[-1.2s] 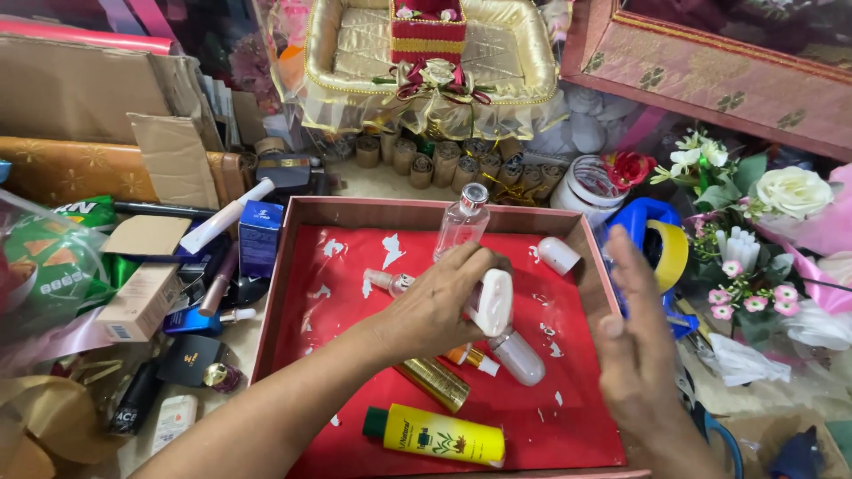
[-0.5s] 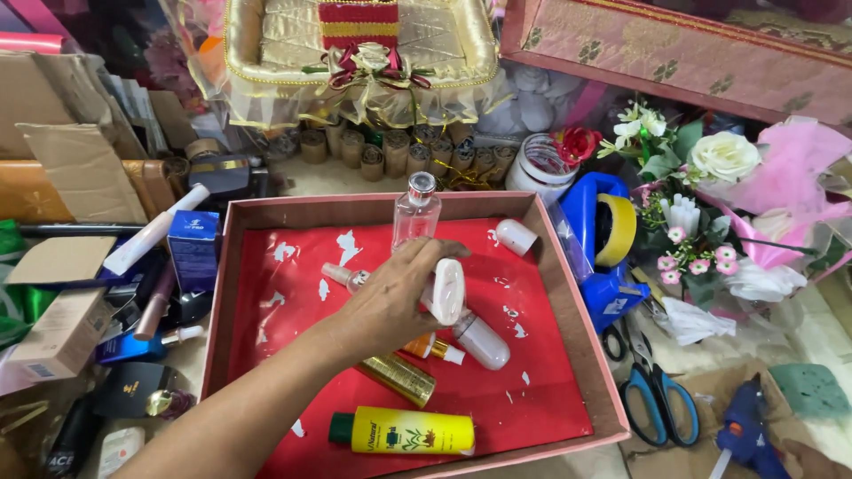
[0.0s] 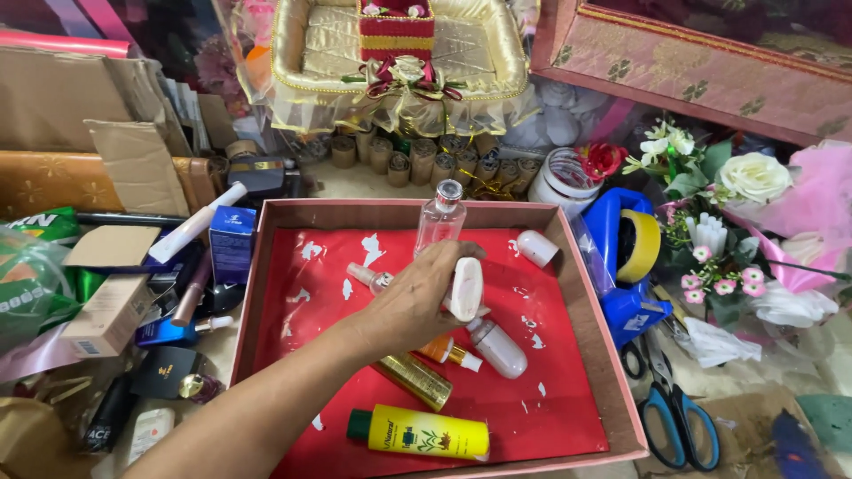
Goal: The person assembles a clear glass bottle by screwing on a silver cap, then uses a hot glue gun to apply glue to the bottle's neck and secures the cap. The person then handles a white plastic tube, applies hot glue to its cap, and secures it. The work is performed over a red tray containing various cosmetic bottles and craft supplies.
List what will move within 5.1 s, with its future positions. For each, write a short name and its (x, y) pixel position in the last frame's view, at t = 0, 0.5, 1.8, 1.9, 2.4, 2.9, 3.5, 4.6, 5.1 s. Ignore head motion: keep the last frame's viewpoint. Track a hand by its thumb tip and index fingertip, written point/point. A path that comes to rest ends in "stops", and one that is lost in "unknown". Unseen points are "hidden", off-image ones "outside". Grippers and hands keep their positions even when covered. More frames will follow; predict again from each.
blue hot glue gun: (738, 392) (724, 365) (576, 313) (570, 325) (579, 307) (577, 305) (571, 339) (600, 347) (703, 400)
left hand: (473, 315)/(486, 253) (477, 314)/(467, 275) (481, 315)/(468, 289) (479, 311)/(465, 290) (480, 321)/(467, 287) (479, 318)/(467, 288) (480, 309)/(460, 287) (466, 311)/(463, 292) (449, 309)/(486, 262)

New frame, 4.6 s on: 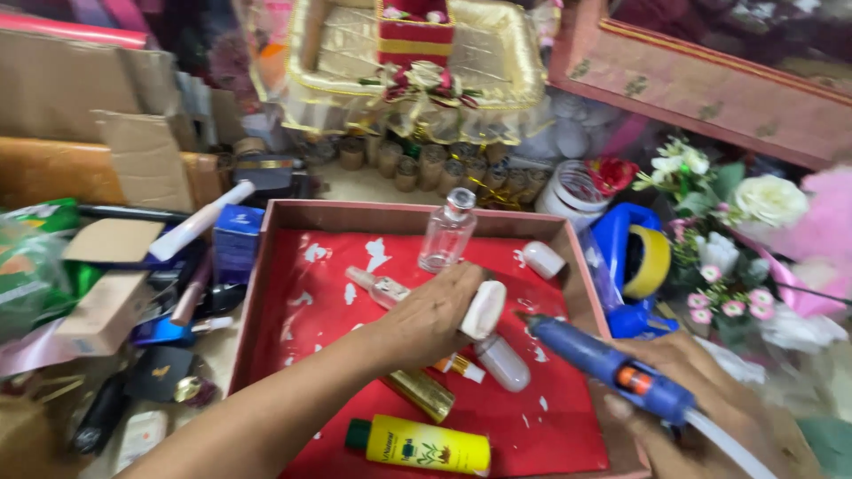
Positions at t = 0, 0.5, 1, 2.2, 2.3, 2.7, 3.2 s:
white Vaseline lotion bottle with pink cap: (481, 310) (481, 307) (485, 323) (503, 279) (496, 275) (455, 232) (428, 215)
blue hot glue gun: (616, 369) (714, 424) (787, 466) hidden hidden hidden hidden
small pale pink spray bottle: (386, 290) (386, 290) (386, 290) (386, 290) (386, 290) (416, 304) (406, 299)
left hand: (476, 324)/(475, 304) (461, 321)/(501, 275) (481, 308)/(492, 302) (409, 240)/(432, 222) (400, 243)/(407, 238) (404, 284)/(402, 289) (416, 273)/(414, 228)

